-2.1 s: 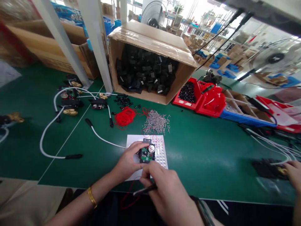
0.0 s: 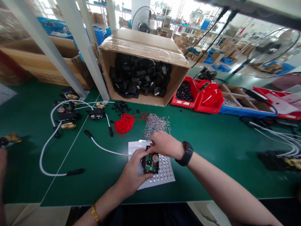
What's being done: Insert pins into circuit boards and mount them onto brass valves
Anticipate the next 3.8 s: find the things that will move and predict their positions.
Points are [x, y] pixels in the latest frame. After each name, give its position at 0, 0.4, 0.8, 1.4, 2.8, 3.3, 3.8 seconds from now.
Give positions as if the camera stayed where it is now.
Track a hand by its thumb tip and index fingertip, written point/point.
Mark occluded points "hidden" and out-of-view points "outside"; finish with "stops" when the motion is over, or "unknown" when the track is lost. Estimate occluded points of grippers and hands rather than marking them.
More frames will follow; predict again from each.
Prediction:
black circuit board housing with brass valve and white cable: [151, 163] [152, 163] [151, 164] [153, 167] [148, 169] [153, 164] [152, 165]
black tweezers: [147, 141] [164, 151] [165, 153] [162, 150] [164, 162] [165, 161] [166, 160]
thin red gasket ring: [152, 156] [153, 160] [152, 159] [153, 160] [151, 170] [155, 166] [153, 168]
left hand: [152, 175]/[148, 153] [152, 173]/[149, 156] [151, 154]/[148, 154] [153, 157]/[149, 157] [147, 159]/[146, 155] [148, 163]/[150, 155] [147, 173]/[148, 155]
right hand: [148, 151]/[154, 150] [157, 154]/[157, 159] [158, 158]/[158, 165] [154, 157]/[155, 155] [157, 161]/[157, 167] unknown

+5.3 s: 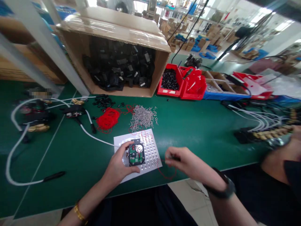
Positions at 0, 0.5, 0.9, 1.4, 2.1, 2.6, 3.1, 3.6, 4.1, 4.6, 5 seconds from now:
black tweezers: [173, 158] [178, 136] [175, 137] [141, 180] [144, 144] [144, 136] [136, 138] [132, 138] [131, 134] [150, 135] [154, 144]
thin red gasket ring: [167, 172] [175, 146] [174, 144] [130, 184] [137, 149] [139, 146] [140, 149] [140, 150] [141, 148] [144, 152] [145, 154]
left hand: [141, 168]/[133, 143] [139, 166]/[132, 143] [143, 165]/[139, 141] [142, 163]/[138, 141] [142, 167]/[138, 142] [142, 164]/[136, 141] [143, 165]/[134, 141] [144, 165]/[134, 141] [142, 164]/[139, 146] [138, 162]/[138, 144] [141, 160]/[137, 143]
right hand: [163, 161]/[166, 164] [177, 139]/[175, 134] [175, 137]/[175, 138] [145, 174]/[138, 176] [140, 146]/[141, 149] [140, 139]/[141, 141] [137, 141]/[138, 142] [138, 139]/[139, 140] [137, 141]/[139, 138] [148, 143]/[145, 141] [147, 143]/[147, 153]

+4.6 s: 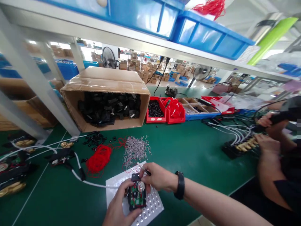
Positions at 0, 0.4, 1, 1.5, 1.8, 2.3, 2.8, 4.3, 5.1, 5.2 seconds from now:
black circuit board housing with brass valve and white cable: [137, 194] [138, 194] [136, 193] [137, 192] [137, 195] [137, 190] [139, 193] outside stops
black tweezers: [145, 170] [150, 180] [150, 186] [151, 186] [155, 182] [156, 127] hidden [157, 190] stops
thin red gasket ring: [141, 193] [142, 195] [141, 206] [141, 205] [138, 195] [138, 190] hidden hidden hidden hidden
left hand: [136, 210]/[134, 184] [139, 205]/[132, 183] [133, 194]/[132, 179] [137, 206]/[130, 177] [134, 203]/[131, 177] [133, 206]/[132, 178] [142, 207]/[138, 178] outside/[135, 215] outside/[136, 196] outside/[137, 197]
right hand: [144, 181]/[140, 178] [143, 181]/[145, 194] [142, 193]/[136, 190] [142, 200]/[137, 189] [152, 174]/[151, 174] [156, 132]/[156, 131] [145, 192]/[137, 195] [149, 188]/[149, 194] [146, 193]/[148, 197] [146, 193]/[148, 197]

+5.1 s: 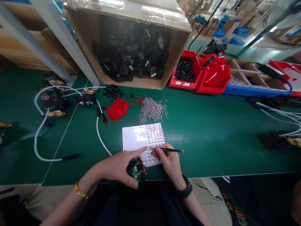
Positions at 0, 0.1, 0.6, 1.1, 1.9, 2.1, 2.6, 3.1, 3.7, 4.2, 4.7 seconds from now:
black circuit board housing with brass valve and white cable: [137, 170] [137, 170] [134, 139] [138, 139] [139, 139] [140, 138] [138, 136] [139, 137] [144, 140] [149, 141] [143, 144]
black tweezers: [168, 150] [168, 150] [176, 148] [163, 143] [165, 144] [166, 143] [157, 71] [164, 80] [183, 121] [171, 129] [157, 138]
black plastic cover: hidden hidden hidden hidden hidden hidden hidden [156, 89] [179, 131] [160, 138] [150, 141]
left hand: [138, 190]/[147, 147] [137, 189]/[148, 148] [140, 151]/[131, 130] [144, 151]/[135, 131] [145, 149]/[136, 129] [144, 147]/[133, 130] [138, 144]/[136, 132] [141, 146]/[132, 126] [147, 149]/[142, 129] [152, 152]/[147, 129] [148, 152]/[143, 134]
right hand: [157, 148]/[157, 151] [157, 148]/[158, 150] [166, 145]/[166, 145] [155, 141]/[156, 142] [154, 142]/[156, 142] [154, 139]/[156, 139] [145, 76]/[143, 82] [157, 87]/[158, 93] [179, 126]/[174, 121] [164, 135]/[156, 129] [146, 147]/[147, 134]

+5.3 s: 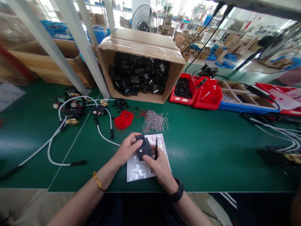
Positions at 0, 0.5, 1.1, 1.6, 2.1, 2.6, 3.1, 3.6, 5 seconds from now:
black circuit board housing with brass valve and white cable: [144, 149] [150, 149] [151, 153] stops
black tweezers: [156, 149] [154, 159] [175, 122] [170, 125] [164, 136] [163, 145] [164, 149] [164, 148] [170, 162]
black plastic cover: [145, 149] [150, 154] [151, 158] stops
left hand: [143, 140]/[143, 136] [142, 155]/[140, 145] [143, 124]/[141, 125] [142, 126]/[142, 128] [137, 140]/[136, 138] [145, 143]/[143, 143] [144, 146]/[146, 147] [144, 144]/[147, 148] [143, 167]/[147, 167]
right hand: [142, 155]/[146, 147] [160, 152]/[152, 149] [171, 128]/[172, 129] [172, 130]/[172, 131] [157, 140]/[156, 141] [162, 146]/[158, 146] [163, 149]/[157, 147] [163, 149]/[157, 147] [163, 161]/[162, 162]

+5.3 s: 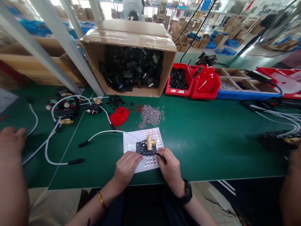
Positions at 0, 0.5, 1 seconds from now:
black tweezers: [161, 157] [155, 151] [154, 154]
right hand: [160, 156]/[156, 156] [153, 158]/[152, 139] [151, 157]/[151, 142]

